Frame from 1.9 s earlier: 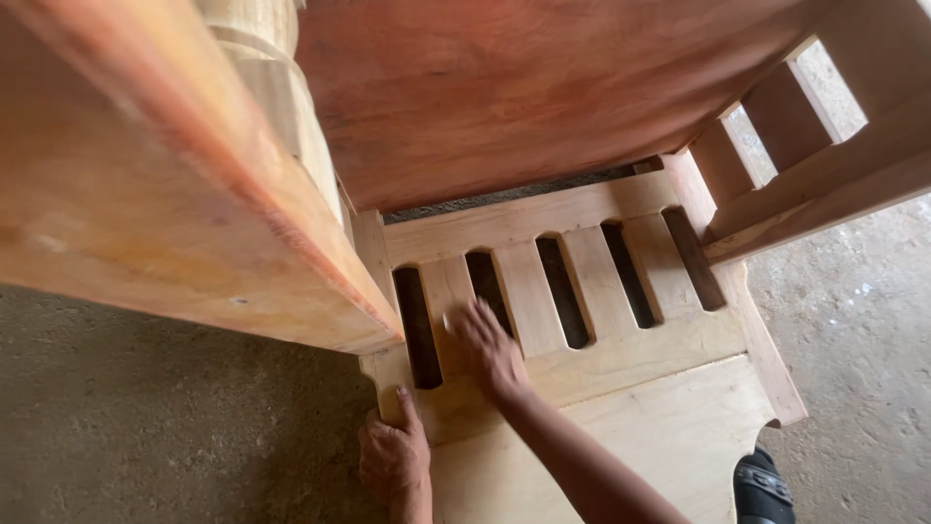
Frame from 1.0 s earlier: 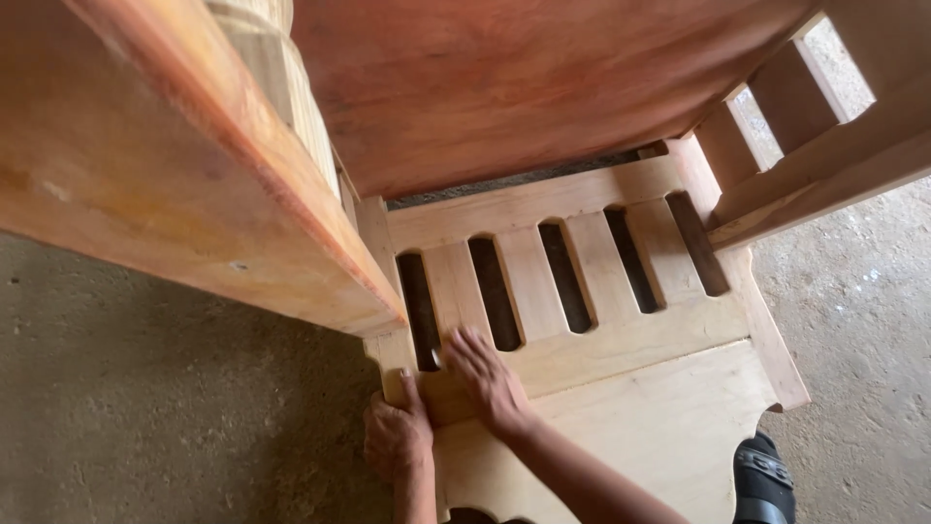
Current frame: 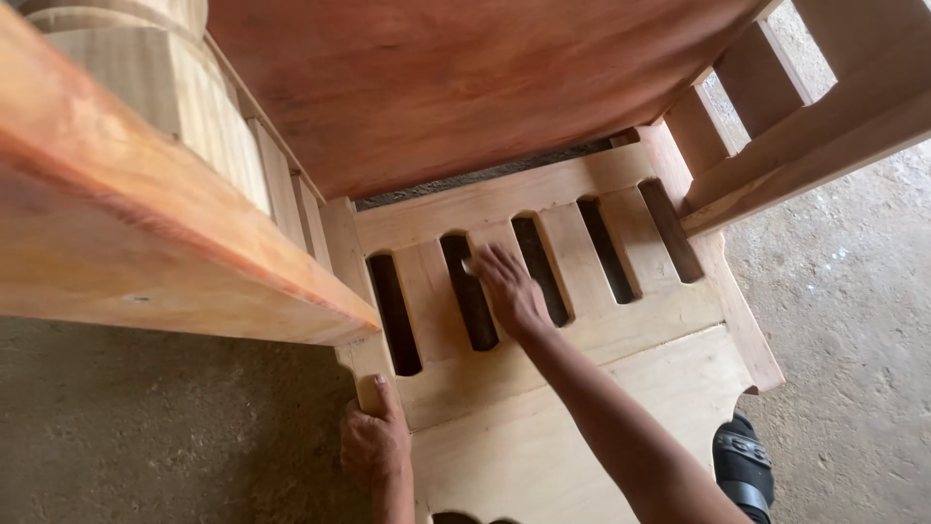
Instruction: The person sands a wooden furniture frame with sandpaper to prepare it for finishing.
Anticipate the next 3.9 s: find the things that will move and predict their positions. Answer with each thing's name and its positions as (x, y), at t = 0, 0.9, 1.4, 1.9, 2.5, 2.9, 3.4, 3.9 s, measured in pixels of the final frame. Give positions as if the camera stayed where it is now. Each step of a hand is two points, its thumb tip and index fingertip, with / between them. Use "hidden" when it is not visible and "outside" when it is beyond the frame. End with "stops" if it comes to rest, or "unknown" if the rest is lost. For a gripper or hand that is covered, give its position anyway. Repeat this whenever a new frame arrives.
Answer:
small folded piece of sandpaper: (471, 265) (463, 291) (462, 277) (463, 280) (474, 304) (452, 246) (454, 250) (575, 337)
left hand: (383, 377)/(369, 414) (380, 381)/(365, 413) (378, 377)/(369, 415) (386, 377)/(374, 412) (386, 376)/(372, 408) (377, 378)/(363, 412) (388, 375)/(373, 409) (393, 371)/(340, 379)
right hand: (491, 287)/(478, 270) (481, 308)/(469, 292) (482, 302)/(470, 288) (481, 287)/(473, 272) (490, 310)/(477, 293) (464, 259)/(458, 245) (469, 261)/(459, 248) (582, 355)/(573, 331)

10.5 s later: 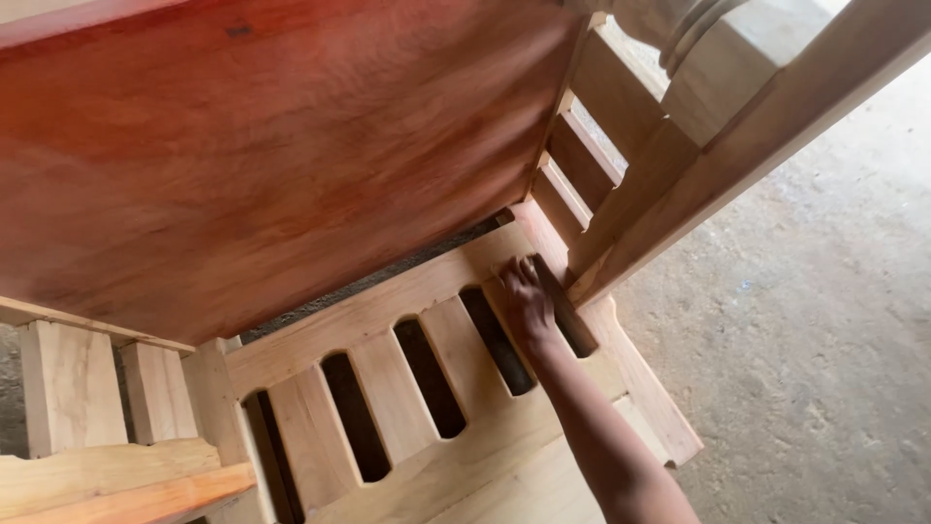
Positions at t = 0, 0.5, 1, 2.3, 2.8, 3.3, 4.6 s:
small folded piece of sandpaper: (502, 272) (492, 272) (497, 275) (528, 467) (391, 483) (434, 416) (343, 346)
right hand: (510, 284)/(509, 262) (506, 293)/(494, 277) (501, 285)/(497, 276) (561, 485)/(541, 449) (424, 496)/(403, 474) (425, 428)/(419, 425) (343, 345)/(358, 329)

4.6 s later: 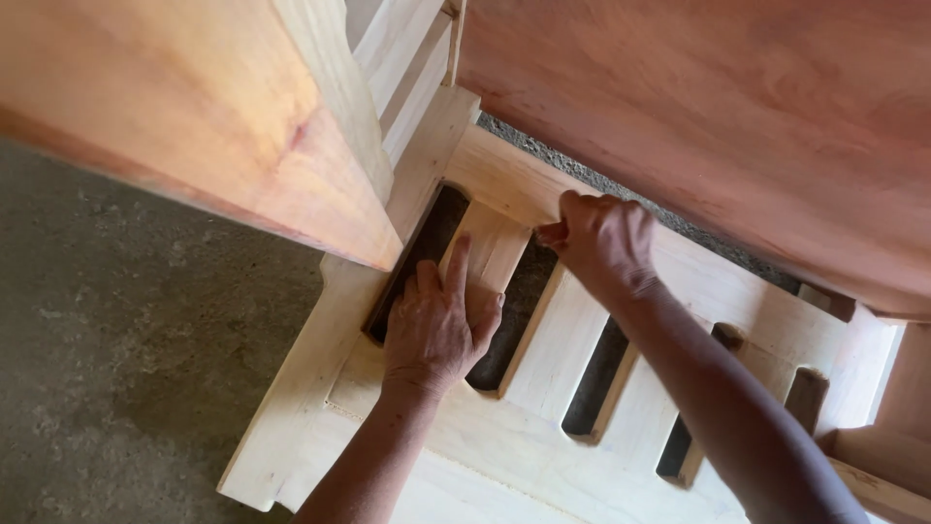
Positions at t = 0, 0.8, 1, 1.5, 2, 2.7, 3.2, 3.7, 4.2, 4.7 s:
small folded piece of sandpaper: (545, 234) (574, 236) (570, 225) (586, 228) (565, 236) (545, 215) (558, 225) (509, 360) (514, 410) (535, 222)
left hand: (497, 297)/(458, 234) (498, 299)/(461, 233) (500, 299)/(460, 232) (498, 295)/(461, 229) (497, 297)/(461, 230) (497, 296)/(461, 230) (498, 294)/(461, 228) (496, 307)/(481, 264) (540, 374)/(549, 358) (538, 221)/(530, 217)
right hand: (546, 234)/(577, 237) (559, 242)/(597, 233) (546, 231)/(580, 218) (553, 242)/(585, 227) (563, 230)/(600, 217) (533, 238)/(571, 218) (547, 238)/(576, 218) (518, 355)/(527, 347) (590, 396)/(578, 358) (678, 417)/(676, 422)

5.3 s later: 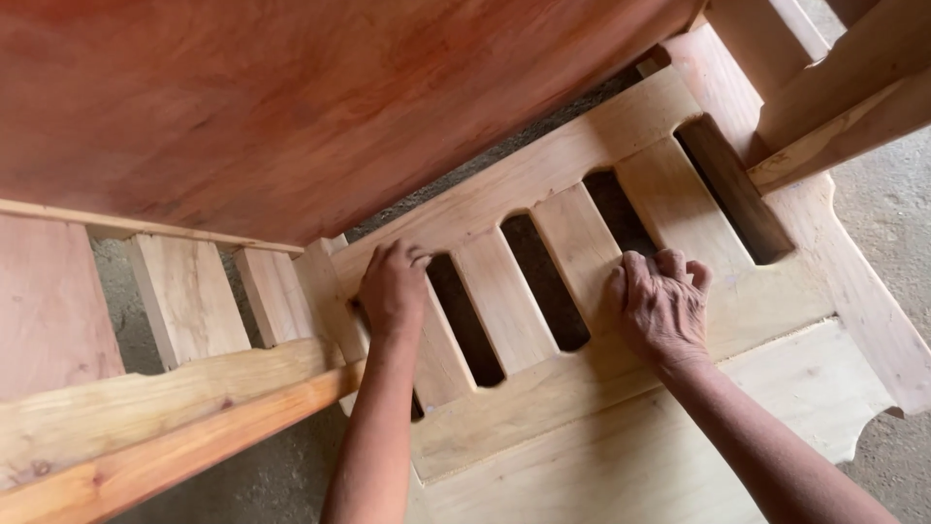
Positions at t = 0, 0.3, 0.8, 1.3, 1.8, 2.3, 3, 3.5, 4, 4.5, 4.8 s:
small folded piece of sandpaper: (420, 259) (421, 259) (419, 259) (389, 285) (393, 268) (430, 259) (428, 264) (407, 282) (479, 381) (397, 285) (359, 292)
left hand: (419, 258)/(411, 251) (422, 255)/(412, 249) (426, 259)/(415, 249) (407, 290)/(395, 288) (416, 266)/(393, 265) (417, 258)/(416, 261) (421, 257)/(418, 256) (422, 292)/(401, 280) (455, 397)/(470, 364) (403, 398)/(343, 404) (402, 399)/(342, 406)
right hand: (618, 273)/(623, 276) (618, 275)/(624, 274) (617, 272)/(625, 274) (619, 275)/(627, 276) (618, 275)/(626, 276) (614, 275)/(621, 278) (616, 277)/(626, 278) (618, 278)/(627, 278) (488, 395)/(476, 362) (393, 296)/(410, 283) (359, 303)/(362, 277)

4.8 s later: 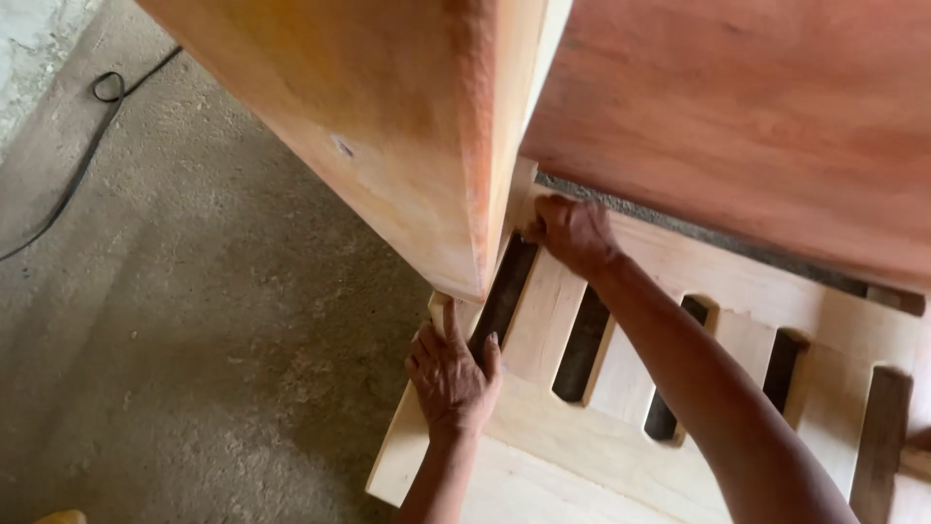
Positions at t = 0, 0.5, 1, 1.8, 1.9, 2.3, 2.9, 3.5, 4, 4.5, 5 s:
small folded piece of sandpaper: (528, 226) (536, 225) (531, 224) (538, 231) (540, 222) (547, 227) (544, 226) (541, 225) (543, 217) (521, 215) (523, 226)
right hand: (520, 233)/(542, 218) (525, 234)/(545, 221) (529, 238)/(539, 217) (531, 231)/(549, 219) (527, 229)/(548, 220) (535, 241)/(557, 223) (549, 230)/(556, 201) (548, 236)/(554, 194) (531, 232)/(547, 189) (531, 233)/(539, 216) (525, 232)/(544, 220)

